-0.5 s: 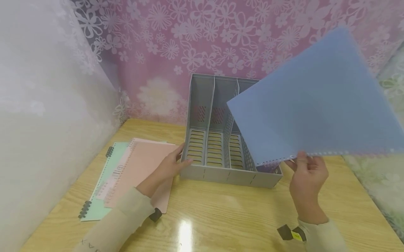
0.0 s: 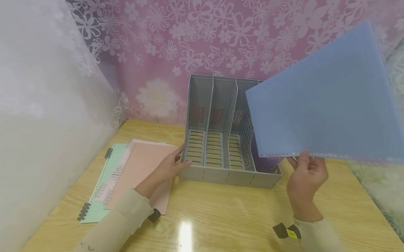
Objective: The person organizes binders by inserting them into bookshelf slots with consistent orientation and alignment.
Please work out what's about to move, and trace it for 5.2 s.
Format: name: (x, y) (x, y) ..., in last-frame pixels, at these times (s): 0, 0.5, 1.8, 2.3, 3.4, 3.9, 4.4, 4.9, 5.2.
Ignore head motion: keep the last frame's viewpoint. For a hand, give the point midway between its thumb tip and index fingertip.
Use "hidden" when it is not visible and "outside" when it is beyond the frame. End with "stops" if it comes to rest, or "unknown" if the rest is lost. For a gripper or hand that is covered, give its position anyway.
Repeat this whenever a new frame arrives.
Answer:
blue binder notebook: (325, 105) (304, 109) (265, 119) (260, 121) stops
right hand: (306, 152) (290, 152) (266, 145) (263, 143) (259, 146) (258, 150) (259, 142) (271, 147) (269, 149)

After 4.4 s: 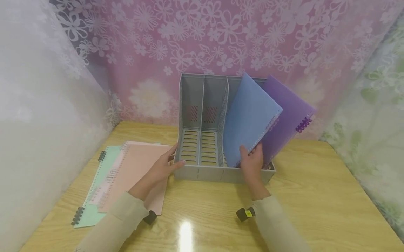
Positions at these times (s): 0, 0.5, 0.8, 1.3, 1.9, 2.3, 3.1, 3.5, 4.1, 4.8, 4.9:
peach binder notebook: (134, 175) (134, 175) (134, 175) (134, 175) (134, 175) (134, 175) (134, 175) (138, 181) (140, 184) (149, 173) (151, 174)
left hand: (186, 151) (185, 151) (182, 147) (167, 149) (155, 150) (146, 151) (129, 156) (125, 158) (125, 164) (128, 156) (130, 155)
right hand: (251, 139) (263, 143) (260, 146) (217, 162) (186, 179) (181, 184) (175, 183) (175, 182) (168, 181) (176, 178) (180, 177)

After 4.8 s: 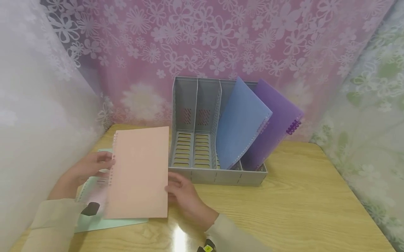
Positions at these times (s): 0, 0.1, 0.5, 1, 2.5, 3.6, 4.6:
peach binder notebook: (140, 173) (142, 173) (153, 169) (169, 168) (202, 164) (177, 126) (180, 108)
left hand: (120, 158) (122, 158) (132, 159) (153, 155) (186, 161) (165, 137) (176, 124)
right hand: (170, 180) (173, 180) (187, 179) (204, 179) (234, 177) (239, 170) (237, 173)

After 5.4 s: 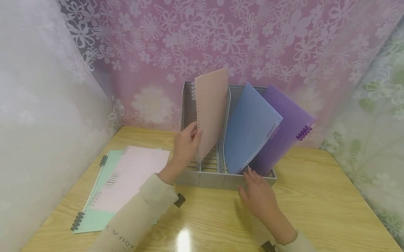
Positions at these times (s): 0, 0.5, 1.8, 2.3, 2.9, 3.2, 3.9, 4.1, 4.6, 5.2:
peach binder notebook: (211, 112) (217, 116) (223, 124) (223, 125) (225, 125) (224, 126) (224, 126) (224, 126) (224, 127) (223, 129)
left hand: (206, 127) (214, 130) (222, 141) (223, 142) (226, 144) (227, 144) (226, 143) (226, 143) (224, 142) (214, 141)
right hand: (246, 179) (246, 179) (246, 179) (247, 179) (246, 179) (246, 179) (247, 179) (247, 178) (248, 175) (243, 168)

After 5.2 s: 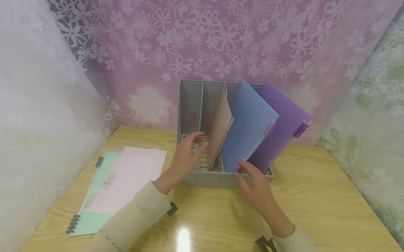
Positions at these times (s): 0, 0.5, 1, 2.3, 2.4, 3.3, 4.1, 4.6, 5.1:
pale pink binder notebook: (126, 180) (126, 180) (126, 180) (126, 180) (126, 180) (126, 180) (133, 186) (134, 184) (131, 184)
left hand: (210, 140) (200, 151) (185, 164) (134, 157) (131, 159) (120, 163) (120, 168) (116, 167) (116, 163)
right hand: (240, 167) (222, 171) (195, 187) (169, 190) (168, 189) (166, 187) (165, 184) (167, 180) (165, 181)

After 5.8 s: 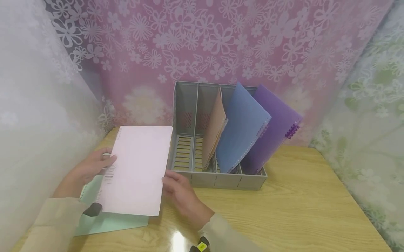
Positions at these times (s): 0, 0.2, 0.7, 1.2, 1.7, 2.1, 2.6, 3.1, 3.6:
pale pink binder notebook: (135, 169) (140, 168) (155, 163) (168, 164) (188, 170) (199, 173) (203, 173) (202, 170) (186, 155)
left hand: (122, 155) (125, 153) (138, 151) (152, 153) (169, 161) (179, 168) (182, 170) (179, 168) (165, 157)
right hand: (166, 175) (171, 174) (185, 175) (198, 175) (214, 183) (224, 188) (229, 188) (228, 184) (243, 172)

